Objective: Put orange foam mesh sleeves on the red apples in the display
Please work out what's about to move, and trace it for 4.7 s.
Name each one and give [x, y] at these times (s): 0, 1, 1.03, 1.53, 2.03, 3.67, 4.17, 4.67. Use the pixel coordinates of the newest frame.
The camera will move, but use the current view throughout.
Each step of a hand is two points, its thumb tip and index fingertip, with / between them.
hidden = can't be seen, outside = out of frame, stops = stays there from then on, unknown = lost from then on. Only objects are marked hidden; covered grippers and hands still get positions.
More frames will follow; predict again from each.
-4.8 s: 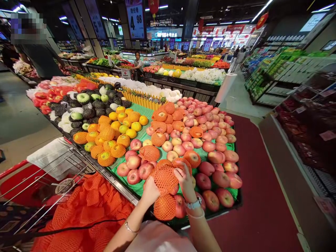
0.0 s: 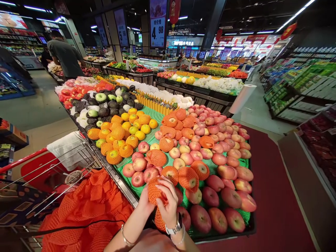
red apple in orange foam mesh sleeve: [158, 191] [166, 183] [166, 183] [155, 132] [154, 137] [153, 140] stops
orange foam mesh sleeve: hidden hidden hidden hidden hidden hidden [92, 205] [109, 160]
right hand: [159, 195]/[156, 187] [179, 181]/[175, 170] [179, 180]/[176, 169] [187, 180]/[184, 175] [186, 184]/[183, 182] [187, 192]/[183, 189] [183, 195]/[180, 192] [177, 191]/[171, 190]

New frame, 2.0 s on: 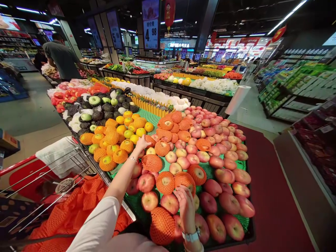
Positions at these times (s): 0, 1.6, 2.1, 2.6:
orange foam mesh sleeve: hidden hidden [84, 216] [101, 168]
left hand: [152, 143]/[146, 137] [97, 225]/[94, 223] [91, 211]/[86, 214] [84, 181]/[82, 182]
right hand: [182, 191]/[179, 188] [184, 199]/[180, 196] [180, 202]/[176, 199] [172, 200]/[167, 198]

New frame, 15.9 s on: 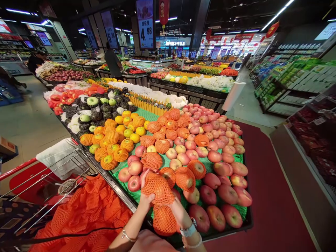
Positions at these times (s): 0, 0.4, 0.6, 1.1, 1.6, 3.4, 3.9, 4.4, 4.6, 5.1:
orange foam mesh sleeve: [158, 189] [159, 189] [158, 186] [159, 187] [160, 186] [170, 196] [172, 195] [171, 192] [172, 193] [149, 139]
red apple: [156, 187] [157, 187] [157, 184] [158, 185] [157, 185] [169, 196] [171, 195] [171, 192] [171, 193] [149, 139]
left hand: [154, 194]/[151, 174] [153, 189]/[153, 176] [151, 186]/[153, 177] [156, 194]/[152, 176] [156, 189]/[157, 182] [169, 193]/[174, 193] [168, 190]/[175, 190] [171, 212]/[182, 183] [168, 212]/[181, 186] [156, 146]/[148, 137]

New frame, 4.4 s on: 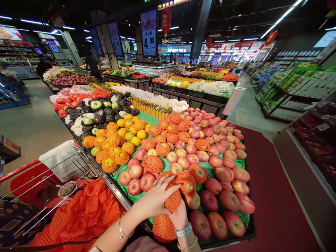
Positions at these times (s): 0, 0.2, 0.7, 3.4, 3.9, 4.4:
orange foam mesh sleeve: [172, 196] [172, 197] [150, 142] hidden hidden hidden
red apple: [171, 196] [171, 197] [150, 142] hidden hidden hidden
orange foam mesh sleeve: hidden hidden hidden [109, 170] [168, 202] [171, 205]
left hand: [171, 217]/[182, 187] [168, 217]/[181, 190] [157, 149]/[149, 139] [107, 173]/[98, 166] [168, 221]/[168, 187] [168, 207]/[168, 202]

